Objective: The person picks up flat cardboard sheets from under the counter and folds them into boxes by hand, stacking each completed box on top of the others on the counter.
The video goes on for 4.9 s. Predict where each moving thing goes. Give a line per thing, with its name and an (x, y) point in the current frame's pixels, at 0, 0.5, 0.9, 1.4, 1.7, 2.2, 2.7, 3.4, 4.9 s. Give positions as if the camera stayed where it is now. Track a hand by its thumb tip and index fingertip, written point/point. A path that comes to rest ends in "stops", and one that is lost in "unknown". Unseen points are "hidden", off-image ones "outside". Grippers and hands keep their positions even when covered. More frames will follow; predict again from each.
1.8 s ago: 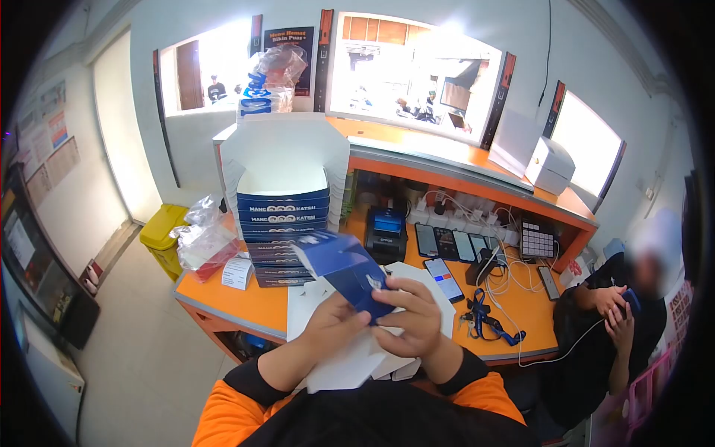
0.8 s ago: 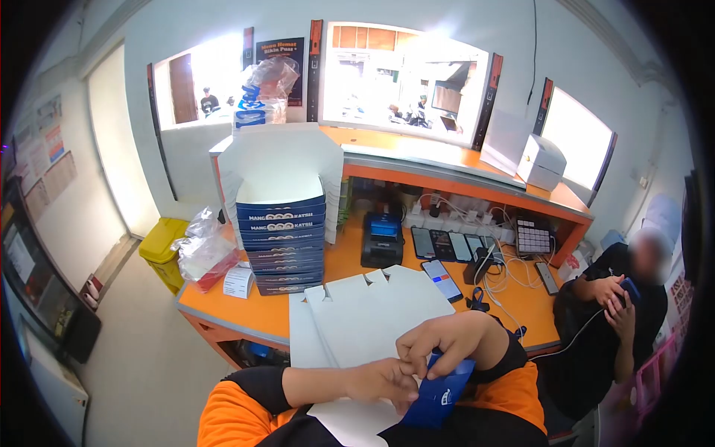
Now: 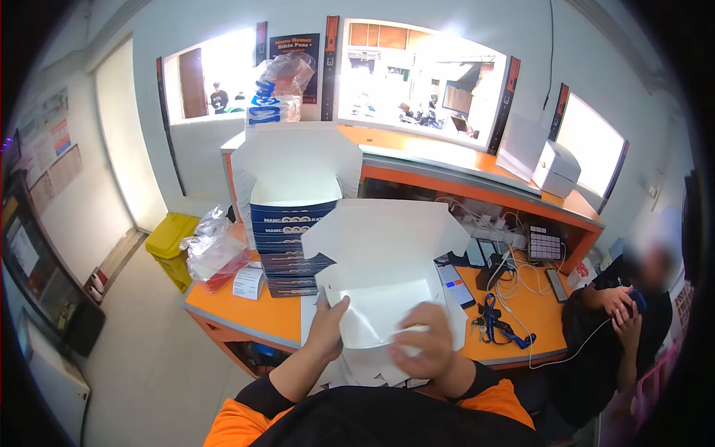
blue and white cardboard box: (382, 293) (385, 303) (387, 326) (386, 334) (385, 334) (381, 339) (374, 346) (363, 339) (294, 168)
left hand: (347, 298)/(338, 283) (331, 312)/(307, 286) (335, 321)/(335, 303) (331, 324)/(333, 318) (328, 328)/(330, 323) (333, 339)/(330, 333) (330, 342)/(328, 321) (318, 327)/(316, 317) (241, 178)/(244, 178)
right hand: (392, 345)/(398, 331) (405, 335)/(417, 301) (426, 340)/(434, 313) (430, 338)/(433, 315) (429, 336)/(430, 316) (427, 329)/(427, 317) (421, 328)/(416, 328) (405, 334)/(403, 330) (335, 185)/(338, 181)

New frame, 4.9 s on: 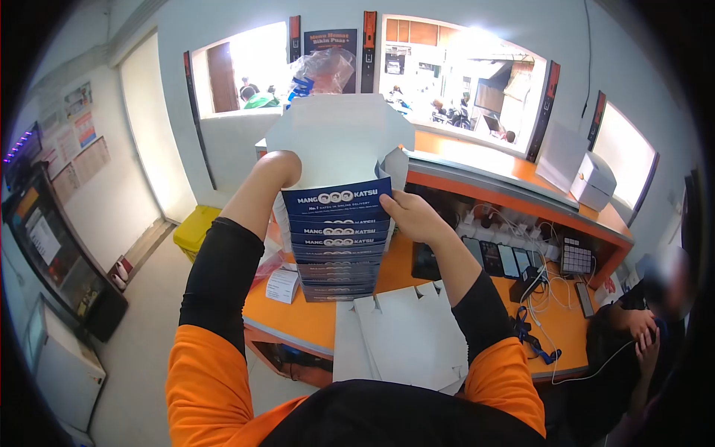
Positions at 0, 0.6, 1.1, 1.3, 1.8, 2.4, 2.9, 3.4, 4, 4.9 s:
blue and white cardboard box: (337, 173) (334, 175) (334, 175) (333, 178) (319, 178) (325, 196) (330, 193) (350, 184) stops
left hand: (279, 180)/(282, 180) (279, 179)/(282, 177) (281, 178)/(284, 175) (281, 178)/(281, 180) (388, 175)/(370, 178) (376, 189)/(375, 187) (383, 197)/(380, 193) (414, 193)/(403, 193) (309, 181)/(323, 175) (309, 182)/(309, 184)
right hand: (385, 197)/(386, 191) (382, 205)/(389, 211) (379, 214)/(393, 217) (378, 220)/(391, 223) (371, 229)/(377, 218) (377, 254)/(376, 220) (383, 247)/(385, 200) (378, 241)/(395, 201) (377, 195)/(386, 179) (380, 195)/(385, 188)

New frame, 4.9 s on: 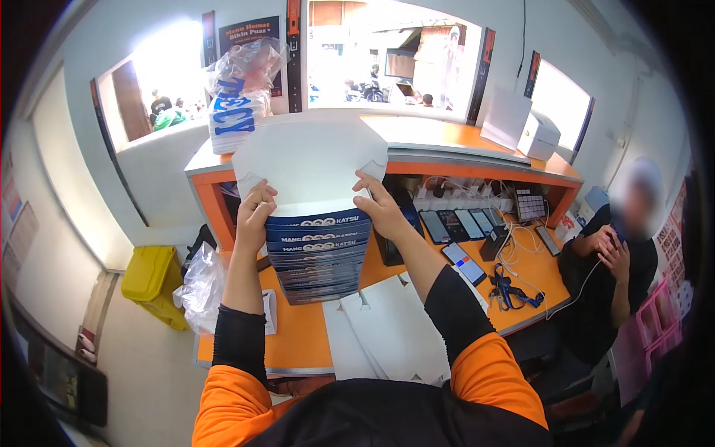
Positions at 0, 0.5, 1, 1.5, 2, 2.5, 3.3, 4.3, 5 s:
blue and white cardboard box: (395, 333) (395, 333) (432, 316) (425, 321) (457, 306) (437, 287) (364, 357) (397, 418) outside
left hand: (270, 205)/(270, 207) (270, 206)/(273, 198) (376, 371)/(361, 348) (417, 386)/(420, 366) (445, 372)/(459, 345) (450, 341)/(447, 309) (441, 377)/(437, 350) outside/(442, 444) outside
right hand: (356, 200)/(355, 190) (375, 204)/(376, 179) (456, 306)/(477, 291) (459, 308)/(483, 285) (502, 283)/(493, 261) (510, 387)/(515, 332) (471, 387)/(458, 360) outside outside

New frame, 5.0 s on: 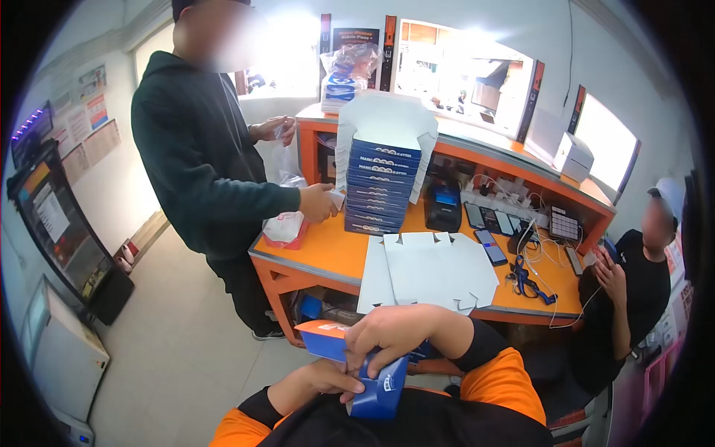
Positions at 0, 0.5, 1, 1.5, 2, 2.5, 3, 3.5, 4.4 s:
blue and white cardboard box: (364, 364) (348, 343) (318, 324) (309, 321) (305, 327) (348, 355) (381, 385) (379, 358) (358, 337)
left hand: (362, 386)/(377, 372) (291, 344)/(343, 359) (269, 351)/(275, 344) (264, 308)/(269, 293) (280, 305)/(290, 282) (352, 370)/(362, 345) (375, 396)/(388, 391) (260, 293)/(277, 282) (323, 350)/(316, 325)
right hand: (374, 374)/(360, 367) (389, 358)/(377, 308) (383, 301)/(387, 283) (323, 384)/(320, 374) (330, 355)/(340, 355) (390, 317)/(378, 303) (383, 373)/(367, 361) (403, 325)/(393, 314) (395, 335)/(400, 315)

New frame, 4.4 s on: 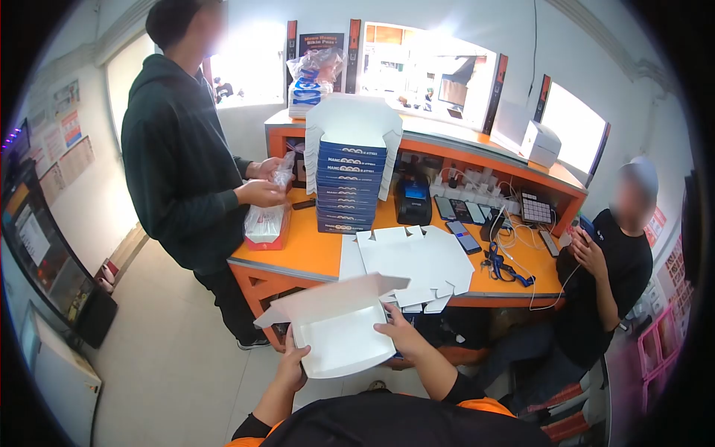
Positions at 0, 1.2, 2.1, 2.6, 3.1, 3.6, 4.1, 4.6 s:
blue and white cardboard box: (340, 331) (417, 167) (353, 121) (350, 119) (348, 126) (345, 135) (349, 133) (350, 131)
left hand: (306, 346)/(298, 323) (352, 198)/(341, 191) (324, 128)/(319, 129) (315, 130)/(311, 131) (311, 134)/(309, 136) (305, 139)/(304, 142) (324, 135)/(316, 138) (336, 149)/(329, 141)
right hand: (375, 325)/(378, 307) (449, 192)/(438, 184) (378, 134)/(383, 135) (374, 145)/(382, 151) (369, 131)/(369, 129) (368, 141)/(368, 144) (371, 142)/(370, 144) (429, 245)/(440, 242)

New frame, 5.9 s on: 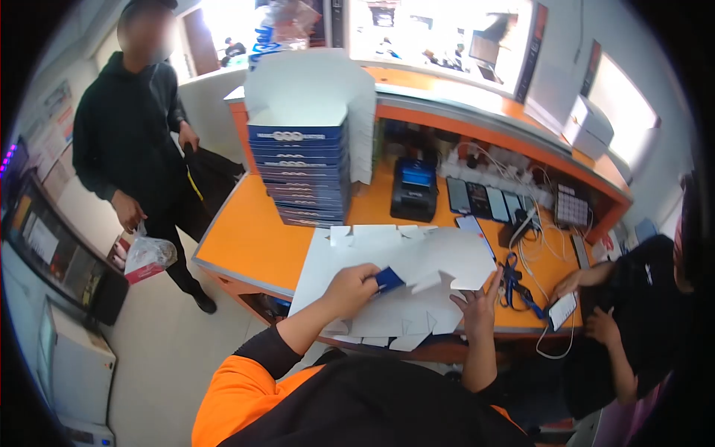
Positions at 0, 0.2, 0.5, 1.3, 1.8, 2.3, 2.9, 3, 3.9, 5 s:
blue and white cardboard box: (416, 274) (389, 247) (304, 236) (225, 274) (271, 270) (348, 331) (383, 375) (379, 337) (310, 277) (306, 268)
left hand: (377, 281)/(380, 278) (376, 281)/(379, 265) (268, 283)/(287, 247) (250, 289)/(270, 265) (290, 311)/(300, 282) (349, 388)/(352, 381) (355, 392)/(382, 382) (319, 382)/(368, 370) (241, 331)/(256, 284) (264, 279)/(264, 254)
right hand: (479, 287)/(493, 270) (407, 352)/(449, 271) (353, 364)/(341, 353) (308, 335)/(291, 305) (299, 330)/(291, 303) (344, 379)/(317, 348) (394, 402)/(359, 370) (392, 379)/(362, 331) (377, 252)/(374, 246) (341, 312)/(349, 301)

